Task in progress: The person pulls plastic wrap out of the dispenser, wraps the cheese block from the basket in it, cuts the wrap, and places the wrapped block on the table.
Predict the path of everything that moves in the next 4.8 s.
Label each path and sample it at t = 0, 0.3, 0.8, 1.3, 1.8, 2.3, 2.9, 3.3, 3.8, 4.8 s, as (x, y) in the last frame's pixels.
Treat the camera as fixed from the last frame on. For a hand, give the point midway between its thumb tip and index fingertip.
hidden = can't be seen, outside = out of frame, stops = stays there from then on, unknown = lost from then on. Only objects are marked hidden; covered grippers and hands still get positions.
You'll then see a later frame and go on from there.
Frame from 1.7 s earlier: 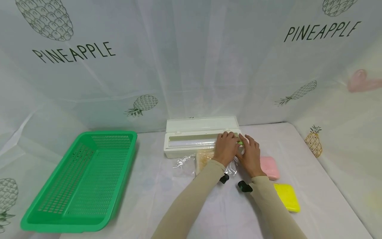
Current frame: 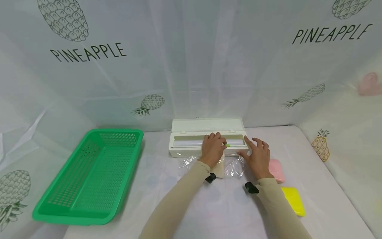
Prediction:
green cutter slider: (227, 145) (218, 146) (212, 146) (210, 146) (207, 146) (190, 146) (184, 146) (177, 146) (174, 146) (173, 146)
left hand: (228, 146) (220, 147) (213, 147) (210, 147) (207, 147) (190, 148) (182, 148) (175, 148) (172, 147) (184, 152)

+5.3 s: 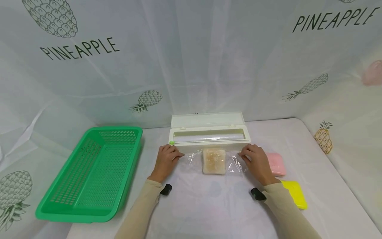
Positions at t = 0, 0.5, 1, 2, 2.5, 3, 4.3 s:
pale cheese block: (214, 161) (214, 161) (214, 161) (215, 163) (211, 177) stops
clear plastic wrap sheet: (213, 162) (213, 163) (213, 162) (214, 163) (211, 181) (210, 181) (207, 174)
left hand: (183, 157) (181, 160) (183, 161) (212, 171) (205, 179) (203, 188) (204, 181)
right hand: (243, 157) (244, 160) (246, 157) (223, 159) (225, 183) (225, 180) (222, 183)

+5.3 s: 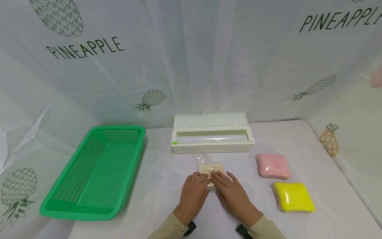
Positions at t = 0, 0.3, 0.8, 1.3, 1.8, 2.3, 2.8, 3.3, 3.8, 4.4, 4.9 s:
pale cheese block: (211, 176) (211, 176) (211, 184) (211, 187) stops
clear plastic wrap sheet: (209, 173) (209, 173) (209, 179) (209, 181) (210, 179) (212, 182) (214, 187) stops
left hand: (211, 189) (210, 187) (210, 198) (206, 183) (201, 171) (204, 168) (208, 187) (208, 193) stops
right hand: (216, 187) (216, 185) (216, 195) (215, 180) (210, 163) (217, 169) (221, 186) (218, 193) stops

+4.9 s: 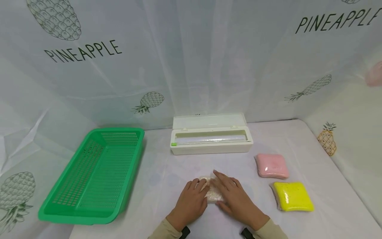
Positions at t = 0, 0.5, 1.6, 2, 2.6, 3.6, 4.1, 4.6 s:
pale cheese block: (213, 189) (213, 188) (214, 190) (218, 189) (215, 183) (222, 179) (235, 170) (234, 167)
clear plastic wrap sheet: (213, 189) (213, 188) (214, 190) (218, 189) (215, 183) (222, 179) (235, 171) (234, 167)
left hand: (209, 195) (210, 195) (214, 202) (214, 195) (203, 181) (215, 184) (229, 174) (229, 171)
right hand: (216, 195) (216, 195) (224, 188) (228, 186) (227, 183) (233, 183) (246, 176) (246, 173)

